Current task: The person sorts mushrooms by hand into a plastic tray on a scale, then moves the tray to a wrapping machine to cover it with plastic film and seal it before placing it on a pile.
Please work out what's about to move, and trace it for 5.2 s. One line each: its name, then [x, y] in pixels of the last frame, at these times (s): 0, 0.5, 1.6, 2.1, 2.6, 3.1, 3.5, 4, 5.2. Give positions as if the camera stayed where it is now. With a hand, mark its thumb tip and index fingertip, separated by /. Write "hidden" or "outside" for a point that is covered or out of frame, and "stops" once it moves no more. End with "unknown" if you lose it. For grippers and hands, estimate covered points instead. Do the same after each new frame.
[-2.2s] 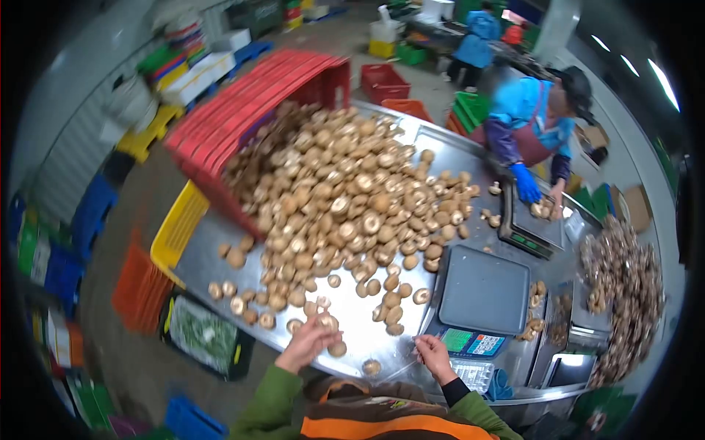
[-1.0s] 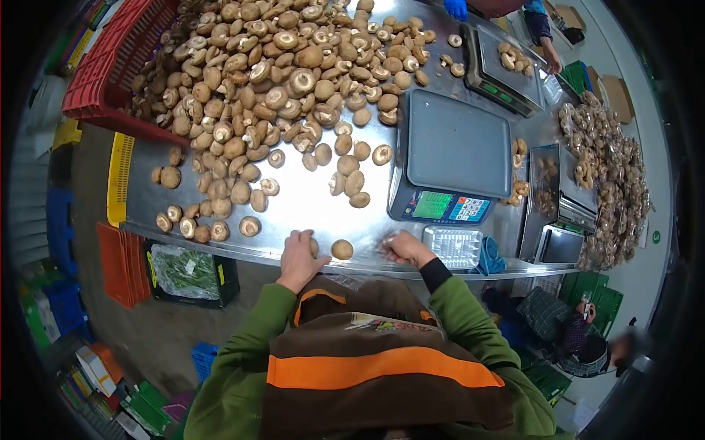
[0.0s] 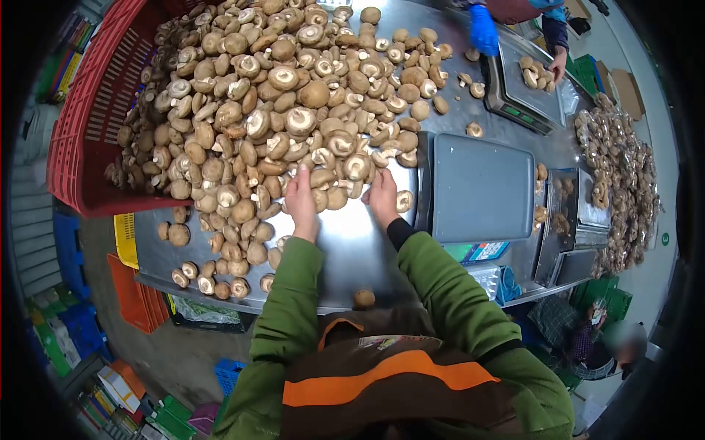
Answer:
clear plastic mushroom tray: [342, 185] [355, 213] [510, 228] [510, 228] [510, 228] [510, 228] [510, 228] [499, 213] [493, 210]
large brown mushroom: hidden hidden [558, 232] [558, 232] [547, 215] [508, 212] [486, 205] [486, 205] [483, 198]
left hand: [300, 168]/[310, 170] [318, 203]/[319, 195] [443, 221]/[427, 201] [322, 214]/[309, 207] [343, 220]/[331, 212] [455, 225]/[451, 210] [466, 229]/[455, 201] [467, 230]/[456, 200] [475, 228]/[472, 183]
right hand: [377, 173]/[372, 175] [384, 210]/[380, 190] [529, 243]/[538, 230] [544, 242]/[547, 234] [531, 211]/[542, 204] [511, 227]/[520, 215] [522, 197]/[529, 182] [507, 184]/[503, 177] [513, 214]/[514, 199]

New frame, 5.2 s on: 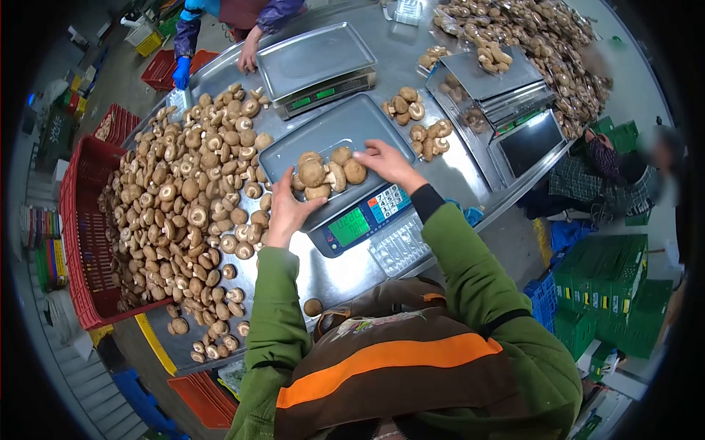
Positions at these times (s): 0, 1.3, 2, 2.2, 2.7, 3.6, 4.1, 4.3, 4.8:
clear plastic mushroom tray: [328, 174] [448, 179] stops
clear plastic mushroom tray: hidden [414, 242] [407, 239] [407, 241] [300, 295] [238, 220] [271, 189] [324, 166] [323, 175]
round brown mushroom: [313, 307] [313, 307] [292, 296] [274, 283] [248, 279] [213, 230] hidden hidden hidden
large brown mushroom: hidden hidden hidden hidden hidden [224, 193] [272, 151] [328, 137] [371, 132]
left hand: [321, 199]/[291, 170] [417, 234]/[412, 221] [295, 294]/[284, 288] [265, 278]/[268, 276] [241, 274]/[242, 274] [215, 232]/[207, 228] [249, 199]/[232, 182] [309, 183]/[293, 169] [247, 195]/[244, 191]
right hand: [353, 161]/[365, 144] [442, 226]/[448, 217] [433, 229]/[436, 228] [434, 225]/[437, 224] [307, 266]/[310, 269] [247, 199]/[245, 197] [302, 162]/[298, 161] [351, 151]/[351, 149] [405, 148]/[405, 143]

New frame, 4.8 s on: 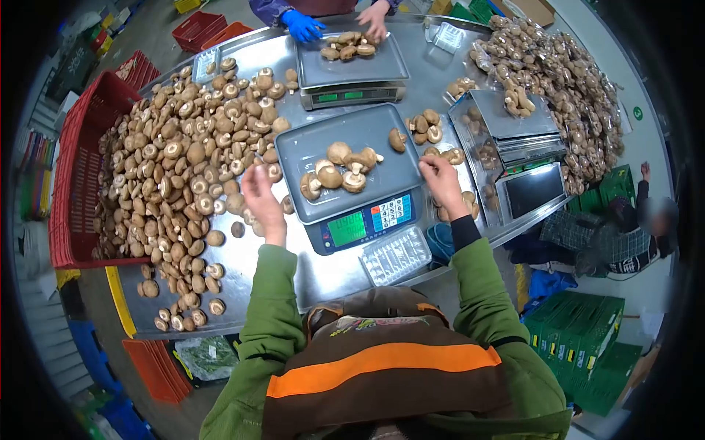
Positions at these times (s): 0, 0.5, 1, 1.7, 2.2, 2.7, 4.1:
large brown mushroom: [397, 140] [397, 140] [391, 139] [411, 133] [329, 171] stops
left hand: [259, 172]/[256, 167] [246, 242]/[234, 244] [305, 196]/[288, 187] [255, 210]/[234, 212] [259, 218]/[245, 215] [251, 254]/[244, 251] [240, 213]/[251, 206]
right hand: [421, 166]/[422, 161] [416, 138]/[417, 126] [390, 152]/[391, 130] [401, 137]/[408, 125] [333, 167]/[335, 152] [437, 160]/[436, 159] [444, 209]/[444, 207]

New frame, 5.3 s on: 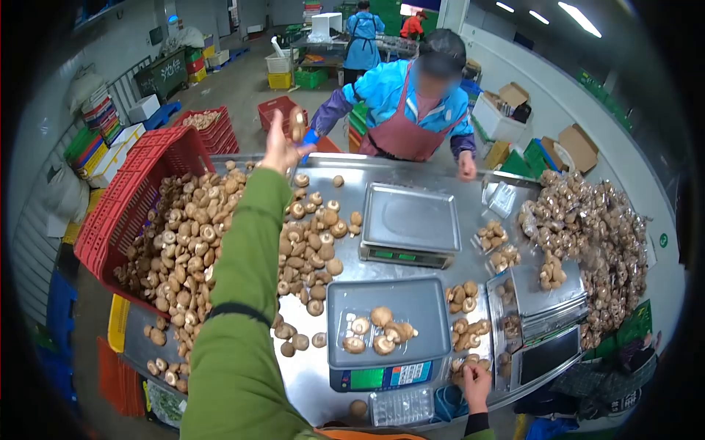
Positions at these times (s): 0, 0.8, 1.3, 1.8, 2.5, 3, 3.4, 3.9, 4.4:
round brown mushroom: hidden hidden [252, 253] [374, 330] [373, 330] [373, 330] [373, 330] [375, 335] [383, 340]
small brown mushroom: hidden hidden hidden hidden hidden [298, 296] [351, 324] [357, 330] [367, 335]
left hand: [279, 121]/[292, 129] [263, 315]/[258, 311] [266, 258]/[251, 252] [357, 333]/[350, 315] [302, 303]/[288, 296] [293, 294]/[287, 292] [344, 317]/[342, 312] [377, 345]/[355, 313] [393, 354]/[364, 317]
right hand: [465, 370]/[466, 369] [442, 364]/[440, 364] [451, 375]/[451, 374] [457, 384]/[456, 381] [453, 389]/[452, 387] [453, 396]/[452, 395] [443, 364]/[441, 359] [412, 334]/[415, 328] [418, 332]/[418, 319]

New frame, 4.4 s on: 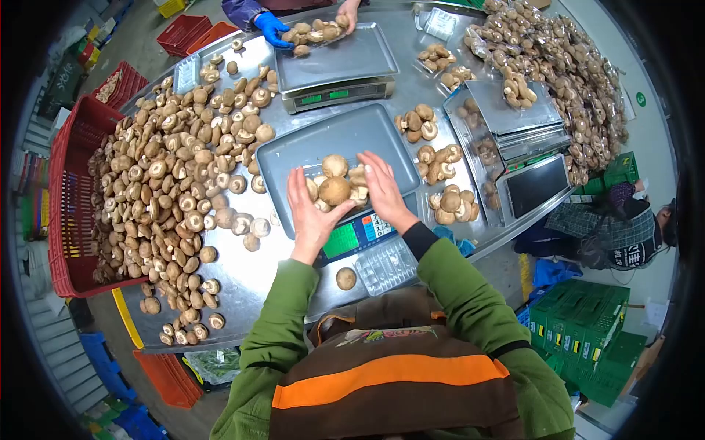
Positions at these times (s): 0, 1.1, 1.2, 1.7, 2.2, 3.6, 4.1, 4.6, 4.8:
clear plastic mushroom tray: [518, 90] [518, 90] [518, 90] [518, 90] [518, 90] [541, 108] stops
round brown mushroom: [334, 190] [348, 181] stops
left hand: [349, 203]/[298, 170] [297, 196]/[276, 189] [311, 192]/[291, 185] [502, 161]/[492, 154] [521, 140]/[506, 131] [554, 124]/[543, 90] [555, 124]/[543, 88] [552, 123]/[543, 88] [544, 107]/[525, 85]
right hand: [369, 167]/[365, 154] [392, 192]/[396, 176] [417, 194]/[423, 168] [549, 199]/[547, 183] [578, 127]/[576, 123] [552, 101]/[550, 92] [556, 114]/[550, 91] [556, 121]/[547, 90] [566, 113]/[561, 94]

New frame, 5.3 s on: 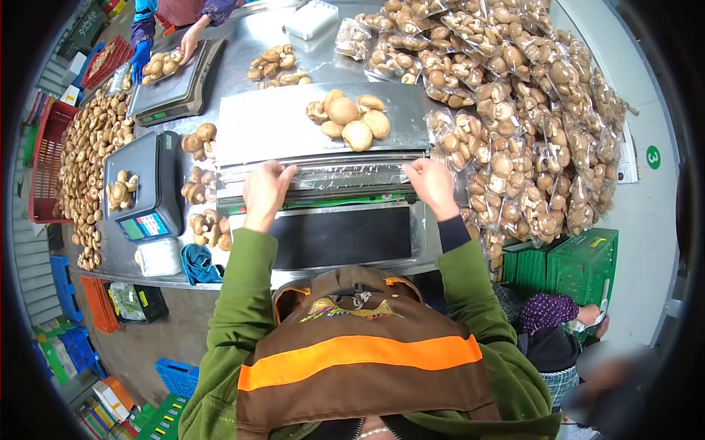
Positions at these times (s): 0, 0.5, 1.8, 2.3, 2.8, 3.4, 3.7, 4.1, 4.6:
clear plastic mushroom tray: [349, 119] [349, 119] [356, 180] [360, 260] [330, 335] [440, 164] [453, 90] hidden hidden
clear plastic mushroom tray: [162, 66] [162, 66] [162, 66] [162, 66] [162, 66] [162, 66] [162, 66] [249, 125] [352, 122]
sheet of plastic film: [347, 176] [353, 79] [356, 180] [359, 260] [336, 334] [443, 163] [451, 87] hidden hidden
left hand: [293, 171]/[277, 182] [259, 61]/[280, 55] [289, 159]/[289, 180] [310, 221]/[297, 226] [319, 294]/[340, 290] [342, 226]/[362, 234] [253, 169]/[243, 159] [248, 118]/[202, 95] [331, 145]/[313, 82]
right hand: [409, 167]/[417, 177] [449, 60]/[429, 60] [426, 174]/[422, 187] [420, 267]/[417, 273] [349, 305]/[340, 292] [481, 173]/[470, 169] [463, 79]/[466, 81] [218, 90]/[222, 80] [361, 97]/[369, 87]

